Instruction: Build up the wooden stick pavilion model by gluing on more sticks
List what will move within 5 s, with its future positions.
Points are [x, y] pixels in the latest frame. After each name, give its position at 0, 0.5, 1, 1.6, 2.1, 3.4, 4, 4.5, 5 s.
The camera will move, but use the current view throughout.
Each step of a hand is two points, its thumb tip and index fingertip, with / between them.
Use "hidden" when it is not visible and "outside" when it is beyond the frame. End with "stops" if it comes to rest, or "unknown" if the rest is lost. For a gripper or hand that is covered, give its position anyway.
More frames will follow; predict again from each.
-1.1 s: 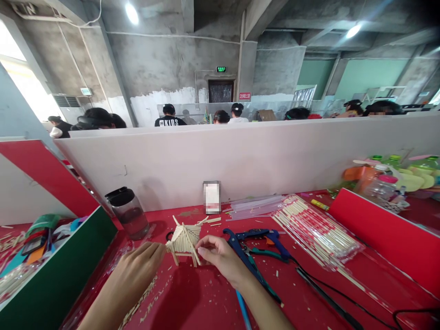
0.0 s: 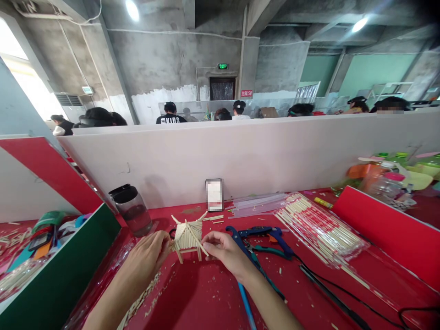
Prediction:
blue hot glue gun: [269, 235] [269, 235] [269, 235] [269, 235] [269, 235] [269, 235] [269, 235] [270, 235] [276, 216]
left hand: [170, 243]/[169, 247] [145, 233]/[141, 245] [167, 240]/[163, 255] [188, 256]/[192, 269] [186, 254]/[191, 254] [183, 247]/[183, 255] [185, 248]/[186, 255] [183, 248]/[186, 255] [186, 250]/[189, 257]
right hand: [201, 245]/[203, 245] [204, 242]/[204, 244] [208, 237]/[207, 238] [228, 217]/[228, 218] [206, 246]/[207, 244] [258, 260]/[253, 246] [265, 253]/[264, 245] [281, 247]/[281, 243] [281, 229]/[279, 225]

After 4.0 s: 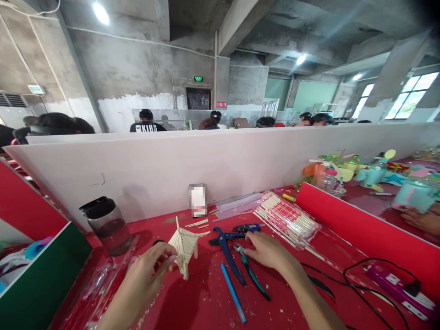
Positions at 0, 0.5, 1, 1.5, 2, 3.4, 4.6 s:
blue hot glue gun: [250, 229] [251, 231] [254, 212] [237, 221] [228, 231] [222, 253] [220, 253]
right hand: [248, 249]/[247, 242] [261, 241]/[260, 237] [259, 224]/[258, 221] [250, 243]/[242, 229] [239, 244]/[228, 238] [219, 259]/[227, 272] [220, 260]/[228, 277]

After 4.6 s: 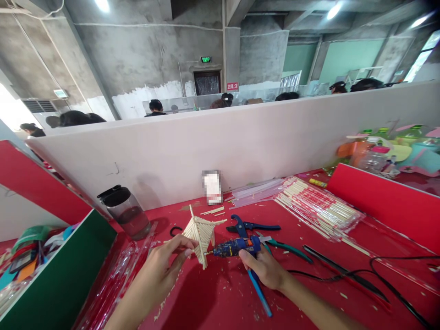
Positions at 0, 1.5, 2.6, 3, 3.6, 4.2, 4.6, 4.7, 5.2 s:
blue hot glue gun: [241, 247] [245, 259] [246, 259] [246, 259] [246, 258] [244, 259] [244, 261] [250, 256] [271, 206]
right hand: [239, 250]/[248, 267] [239, 265]/[250, 271] [239, 265]/[250, 271] [239, 266]/[251, 272] [240, 264]/[251, 270] [238, 266]/[250, 271] [247, 268]/[247, 270] [258, 259]/[249, 268] [279, 237]/[270, 228]

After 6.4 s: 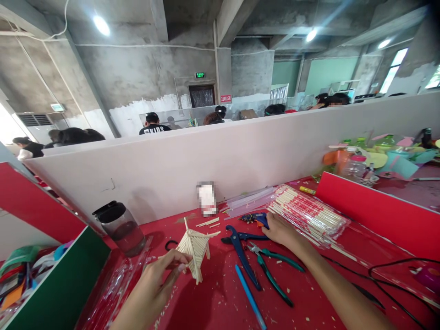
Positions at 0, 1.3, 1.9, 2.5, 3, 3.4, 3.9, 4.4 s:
left hand: [182, 262]/[187, 267] [195, 264]/[197, 270] [193, 261]/[195, 270] [192, 259]/[193, 263] stops
right hand: [265, 226]/[267, 218] [202, 266]/[202, 267] [202, 266]/[203, 266] [206, 272]/[206, 274] [204, 270]/[206, 274] [204, 269]/[204, 271] stops

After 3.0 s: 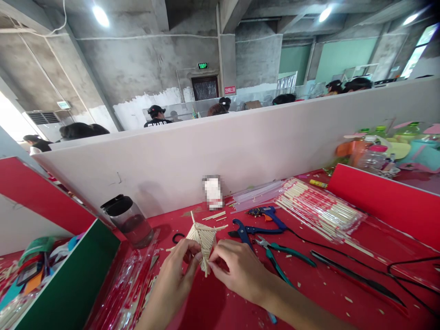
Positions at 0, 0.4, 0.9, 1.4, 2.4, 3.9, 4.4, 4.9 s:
left hand: [199, 253]/[200, 256] [200, 253]/[201, 256] [199, 253]/[201, 257] [199, 253]/[201, 256] [199, 253]/[201, 257] [191, 253]/[193, 268] [195, 256]/[201, 266] [194, 255]/[198, 268]
right hand: [212, 262]/[214, 267] [211, 261]/[211, 264] [211, 262]/[211, 265] [210, 263]/[210, 265] [211, 261]/[210, 266] [210, 251]/[206, 232] [208, 257]/[207, 230] [211, 246]/[207, 230]

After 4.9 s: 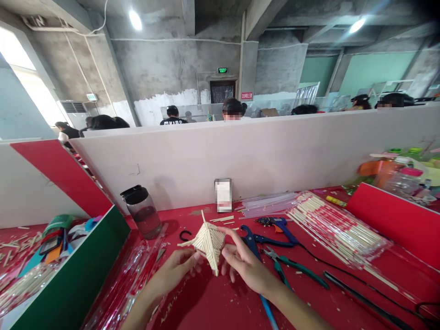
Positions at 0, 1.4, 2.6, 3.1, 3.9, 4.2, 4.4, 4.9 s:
left hand: [203, 253]/[205, 266] [213, 268]/[214, 270] [209, 267]/[216, 271] [213, 264]/[216, 268] [211, 264]/[217, 260] [211, 266]/[217, 259] [204, 270]/[214, 260] [180, 239]/[178, 236]
right hand: [222, 247]/[217, 231] [220, 257]/[217, 235] [223, 250]/[223, 233] [222, 253]/[222, 234] [218, 260]/[217, 244] [218, 263]/[216, 247] [219, 261]/[216, 248] [222, 258]/[219, 248]

